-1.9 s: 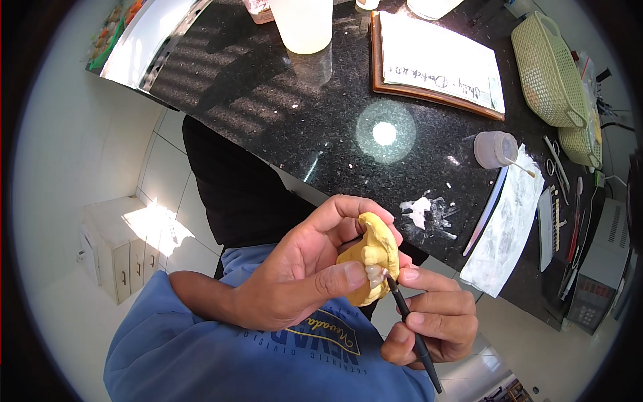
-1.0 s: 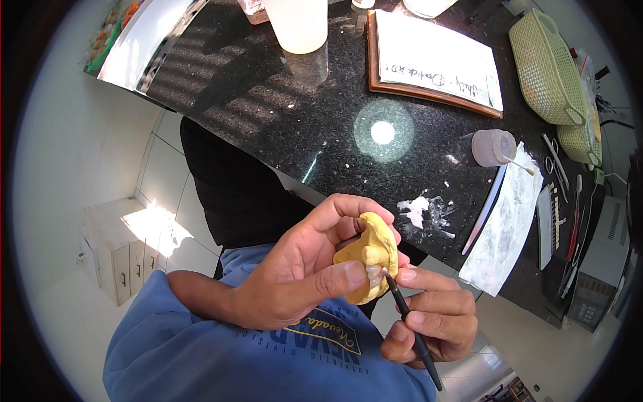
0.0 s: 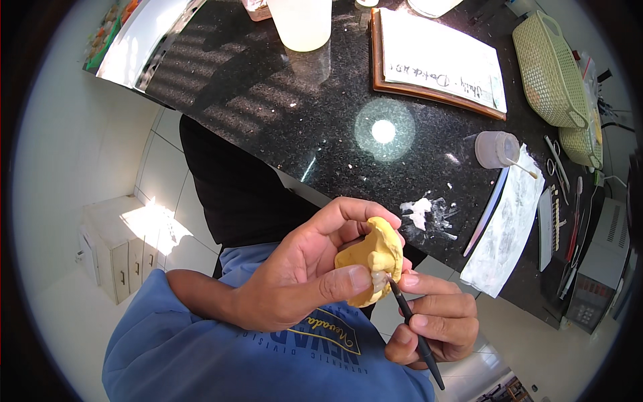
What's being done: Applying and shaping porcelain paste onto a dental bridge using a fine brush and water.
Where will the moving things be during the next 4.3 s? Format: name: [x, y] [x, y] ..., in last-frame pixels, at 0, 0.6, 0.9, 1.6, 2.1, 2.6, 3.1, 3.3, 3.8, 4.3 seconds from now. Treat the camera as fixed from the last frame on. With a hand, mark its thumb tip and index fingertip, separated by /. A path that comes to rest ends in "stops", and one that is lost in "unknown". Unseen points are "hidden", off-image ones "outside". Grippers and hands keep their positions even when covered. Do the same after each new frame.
fine black brush: [416, 332] [415, 331] [413, 331] [412, 331] [410, 332] [414, 334] [415, 336] [415, 335] [418, 336] [403, 329]
right hand: [386, 324]/[418, 318] [382, 322]/[415, 315] [381, 323]/[410, 316] [382, 322]/[413, 317] [382, 322]/[414, 318] [381, 325]/[414, 319] [385, 327]/[415, 320] [384, 324]/[415, 320] [387, 331]/[420, 325] [368, 320]/[399, 313]

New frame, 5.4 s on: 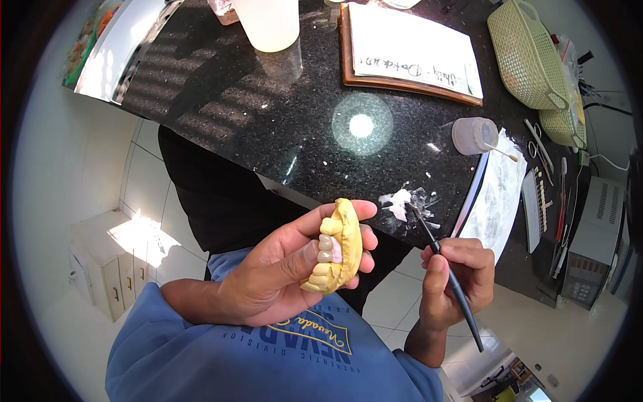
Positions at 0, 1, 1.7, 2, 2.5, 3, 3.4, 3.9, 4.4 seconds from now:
fine black brush: [449, 278] [449, 270] [419, 318] [393, 325] [396, 328] [390, 326] [389, 326] [392, 326] [451, 288]
left hand: [322, 245]/[364, 205] [326, 255]/[358, 190] [332, 257]/[355, 182] [335, 263]/[351, 183] [335, 269]/[352, 187] [334, 268]/[354, 186] [334, 267]/[355, 184] [332, 267]/[362, 183] [324, 261]/[363, 203]
right hand: [433, 254]/[448, 248] [428, 250]/[442, 243] [395, 318]/[420, 301] [362, 309]/[393, 302] [365, 321]/[399, 311] [355, 314]/[387, 309] [356, 316]/[388, 311] [359, 318]/[391, 306] [434, 260]/[451, 250]

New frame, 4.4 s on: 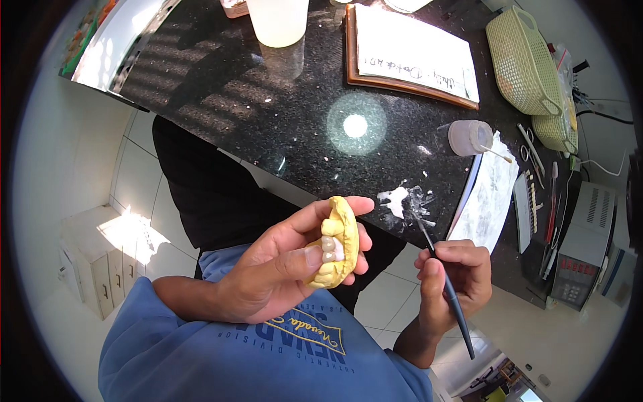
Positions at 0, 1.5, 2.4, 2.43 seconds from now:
fine black brush: [445, 284] [435, 285] [389, 314] [389, 315]
left hand: [325, 255]/[360, 200] [338, 245]/[362, 207] [343, 248]/[367, 210] [343, 248]/[367, 210]
right hand: [429, 257]/[445, 248] [419, 254]/[428, 253] [357, 296]/[388, 290] [357, 296]/[388, 290]

